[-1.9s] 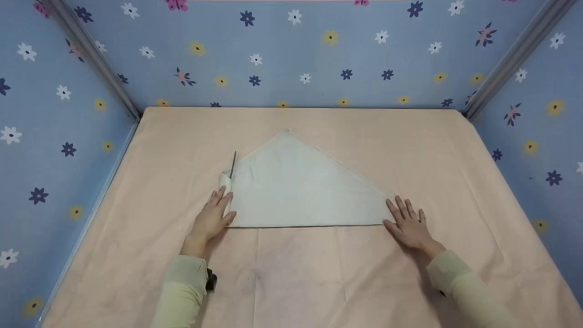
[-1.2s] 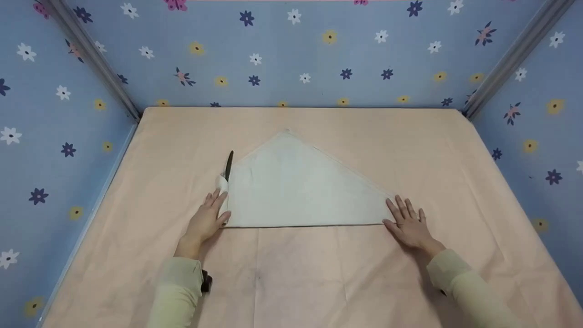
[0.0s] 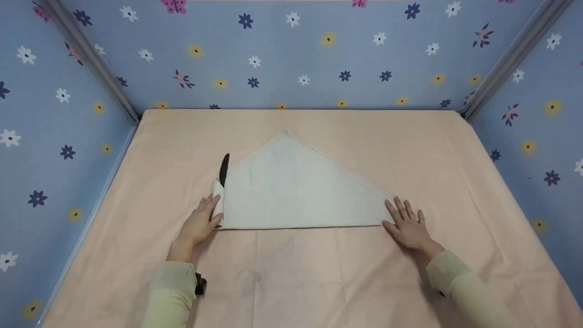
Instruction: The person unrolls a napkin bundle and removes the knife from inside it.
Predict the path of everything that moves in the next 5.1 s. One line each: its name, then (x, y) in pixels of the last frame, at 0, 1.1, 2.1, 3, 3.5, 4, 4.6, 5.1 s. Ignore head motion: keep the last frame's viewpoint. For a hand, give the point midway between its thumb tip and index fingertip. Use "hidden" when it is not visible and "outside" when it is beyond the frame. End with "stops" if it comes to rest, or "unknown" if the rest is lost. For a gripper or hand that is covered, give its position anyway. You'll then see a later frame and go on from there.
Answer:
black knife: (223, 181) (222, 182) hidden (221, 184) (219, 185) (216, 185) (212, 186) (211, 187)

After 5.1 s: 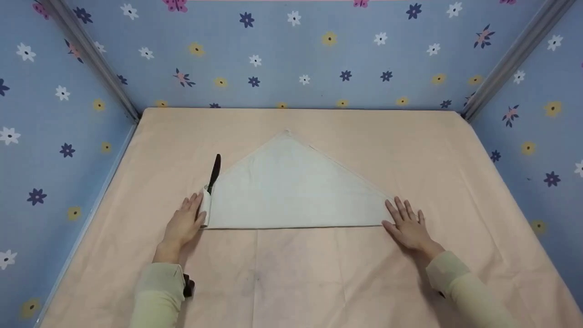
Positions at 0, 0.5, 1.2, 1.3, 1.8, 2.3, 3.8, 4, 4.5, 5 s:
black knife: (211, 186) (211, 186) (211, 187) (211, 187) (211, 187) (209, 188) (199, 188) stops

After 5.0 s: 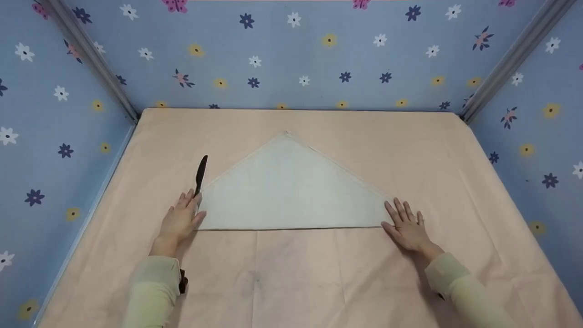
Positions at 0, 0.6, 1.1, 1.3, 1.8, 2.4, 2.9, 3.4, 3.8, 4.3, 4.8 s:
black knife: (198, 189) (198, 188) (195, 189) (194, 189) (192, 189) (191, 188) (189, 188) (186, 188) stops
left hand: (197, 199) (196, 200) (193, 200) (191, 201) (189, 202) (185, 201) (183, 200) (178, 200) (175, 201) (176, 203) (181, 205)

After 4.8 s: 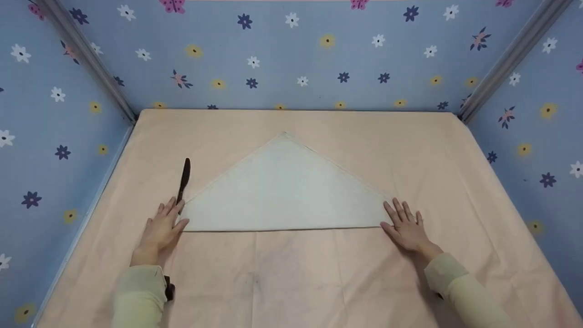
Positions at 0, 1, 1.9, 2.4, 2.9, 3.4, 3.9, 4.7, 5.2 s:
left hand: (180, 206) (171, 205) (163, 207) (163, 210) (159, 212) unknown

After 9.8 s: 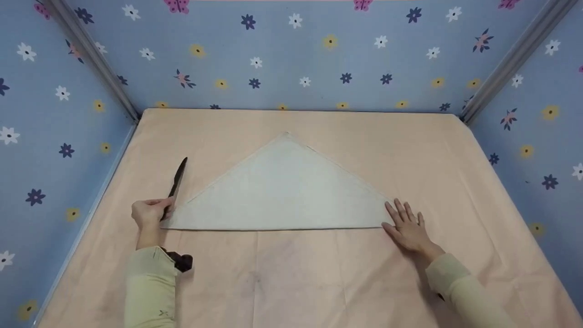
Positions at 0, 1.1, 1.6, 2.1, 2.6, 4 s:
black knife: (174, 188) (198, 173) (205, 166) (212, 159) (216, 157) (218, 157)
left hand: (166, 195) (186, 182) (194, 174) (203, 165) (206, 161) (207, 167)

